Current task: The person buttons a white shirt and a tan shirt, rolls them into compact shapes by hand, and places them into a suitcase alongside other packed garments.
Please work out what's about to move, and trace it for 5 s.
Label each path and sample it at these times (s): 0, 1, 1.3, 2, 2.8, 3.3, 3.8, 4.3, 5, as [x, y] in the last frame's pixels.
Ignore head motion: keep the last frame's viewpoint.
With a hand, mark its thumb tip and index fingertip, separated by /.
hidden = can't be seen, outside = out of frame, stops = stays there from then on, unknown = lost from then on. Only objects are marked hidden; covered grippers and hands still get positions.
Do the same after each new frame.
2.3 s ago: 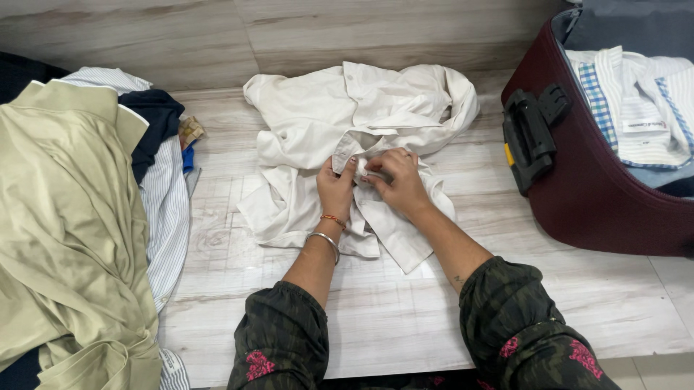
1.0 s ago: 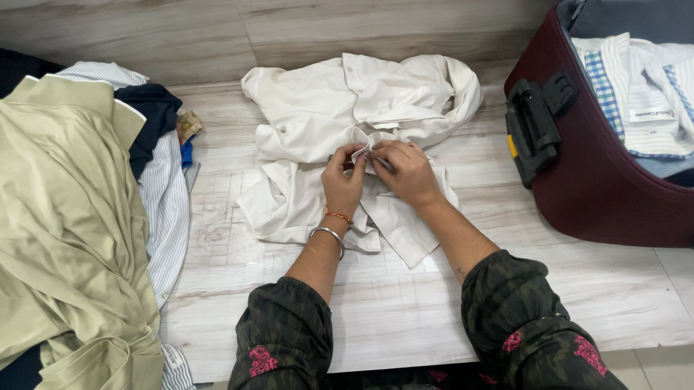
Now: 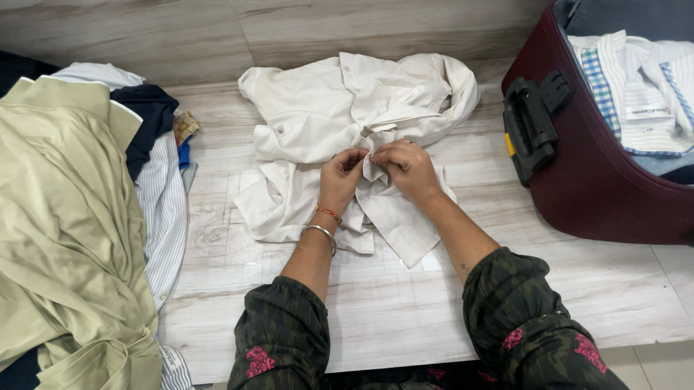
white button-up shirt: [357, 145] [359, 145] [358, 146] [358, 145] [362, 148] [364, 149] [361, 149] [400, 156] [306, 167]
left hand: [365, 161]/[368, 153] [368, 158]/[366, 154] [369, 159]/[368, 151] [370, 162]/[370, 157] [365, 158]/[364, 154] [379, 161]/[378, 162] [313, 151]/[290, 132] [341, 164]/[318, 123] [45, 213]/[38, 172]
right hand: [382, 162]/[376, 158] [384, 157]/[378, 147] [383, 156]/[380, 149] [380, 164]/[373, 154] [375, 160]/[378, 158] [394, 160]/[390, 144] [405, 148]/[415, 135] [400, 121]/[396, 123] [401, 197]/[381, 182]

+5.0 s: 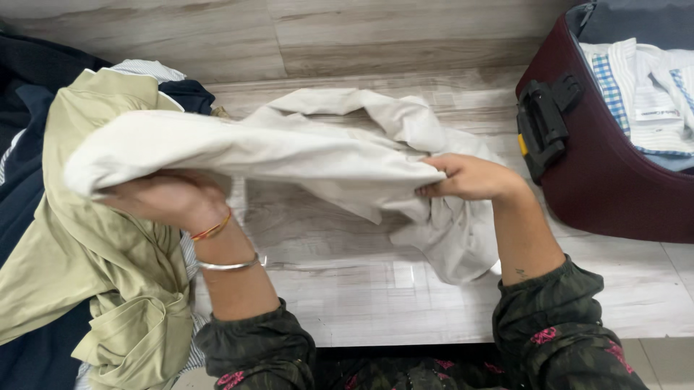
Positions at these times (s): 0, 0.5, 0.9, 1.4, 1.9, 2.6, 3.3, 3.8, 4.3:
white button-up shirt: [336, 160] [374, 128] [395, 137] [408, 146] [418, 144] [407, 137] stops
left hand: [104, 190]/[99, 154] outside [313, 83]/[308, 65] [326, 165]/[305, 162] [303, 114]/[285, 107] [379, 159]/[375, 168] [386, 167]/[353, 145] [363, 146]/[364, 149] [373, 153]/[360, 144]
right hand: [425, 195]/[406, 179] [567, 89]/[627, 44] [447, 132]/[456, 117] [451, 149]/[458, 141] [445, 148]/[449, 140] [438, 145]/[475, 111] [423, 151]/[425, 142] [414, 158]/[414, 150] [406, 163]/[397, 155]

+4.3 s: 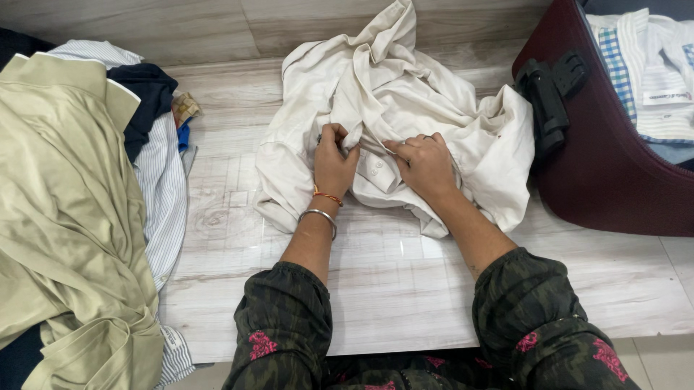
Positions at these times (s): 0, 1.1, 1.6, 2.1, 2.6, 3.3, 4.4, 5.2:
left hand: [358, 143]/[343, 133] [366, 169]/[376, 160] [365, 174]/[365, 166] [398, 146]/[393, 142] [408, 153]/[402, 139] [402, 148]/[398, 140] [394, 146]/[391, 143] [380, 140]/[384, 130]
right hand: [394, 153]/[384, 145] [442, 116]/[447, 109] [445, 110]/[453, 102] [405, 143]/[407, 131] [414, 139]/[414, 129] [409, 138]/[410, 132] [404, 146]/[399, 135] [389, 154]/[402, 149]

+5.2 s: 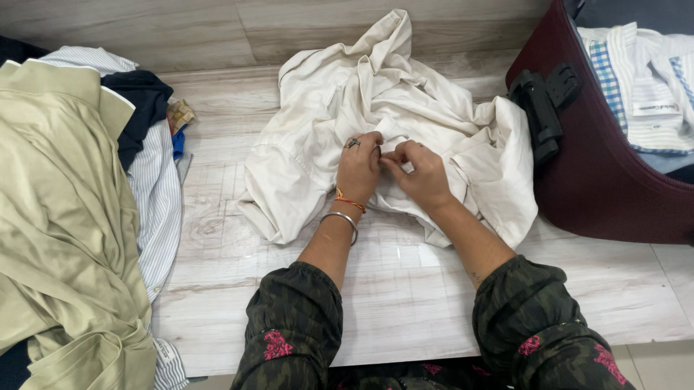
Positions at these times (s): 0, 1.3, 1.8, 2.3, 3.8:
white button-up shirt: [387, 135] [386, 135] [385, 134] [385, 136] [395, 170]
left hand: [375, 147]/[379, 137] [379, 155]/[389, 141] [398, 166]/[399, 154] [397, 164]/[386, 147] [323, 130]/[303, 116]
right hand: [384, 161]/[397, 156] [394, 152]/[390, 142] [402, 149]/[397, 150] [399, 152]/[396, 155] [358, 220]/[379, 211]

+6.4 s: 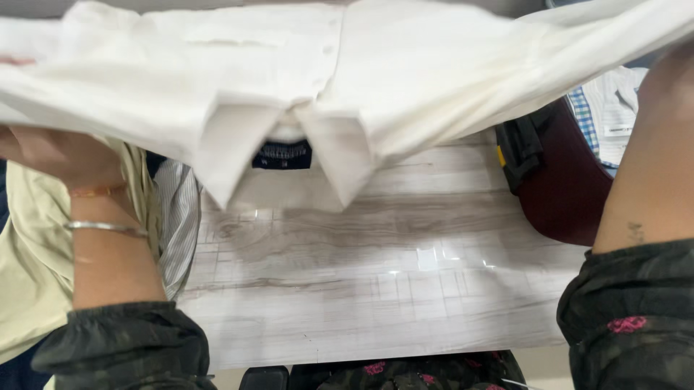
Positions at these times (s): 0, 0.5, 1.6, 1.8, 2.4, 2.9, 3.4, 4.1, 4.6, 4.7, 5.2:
white button-up shirt: [320, 70] [325, 176] [349, 182] [354, 181] [355, 187] [367, 185] [372, 184] [379, 179] [376, 168] [365, 164] [333, 211]
left hand: [33, 90]/[49, 88] [158, 193]/[158, 189] [231, 187]/[219, 184] [265, 169]/[253, 163] [321, 155]/[307, 167] [315, 155]/[333, 142] [368, 143]/[352, 120] [387, 146]/[380, 123] [327, 156]/[327, 125] [295, 151]/[294, 122] [159, 287]/[178, 296]
right hand: outside [511, 225]/[504, 206] [480, 187]/[484, 170] [450, 157]/[460, 159] [374, 157]/[381, 160] [415, 159]/[399, 152] [370, 163]/[361, 142] [393, 145]/[395, 129] [406, 210]/[382, 188] [407, 212]/[380, 187] [405, 217]/[389, 209]

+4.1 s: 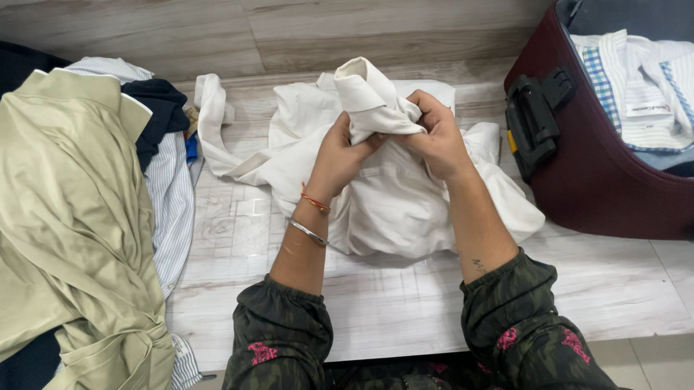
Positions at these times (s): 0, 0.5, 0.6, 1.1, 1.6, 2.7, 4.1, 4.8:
white button-up shirt: [377, 173] [374, 161] [362, 157] [329, 212] [326, 212] [322, 207] [346, 32] [355, 189]
left hand: [386, 137]/[377, 111] [320, 151]/[319, 116] [285, 147]/[282, 114] [131, 320]/[155, 326] [208, 378]/outside [159, 319]/[189, 317] [14, 23]/[48, 1] [237, 108]/[248, 87]
right hand: [392, 136]/[394, 118] [407, 205]/[381, 181] [408, 207]/[379, 180] [406, 212]/[389, 203] [429, 86]/[435, 70] [406, 66]/[414, 55] unknown

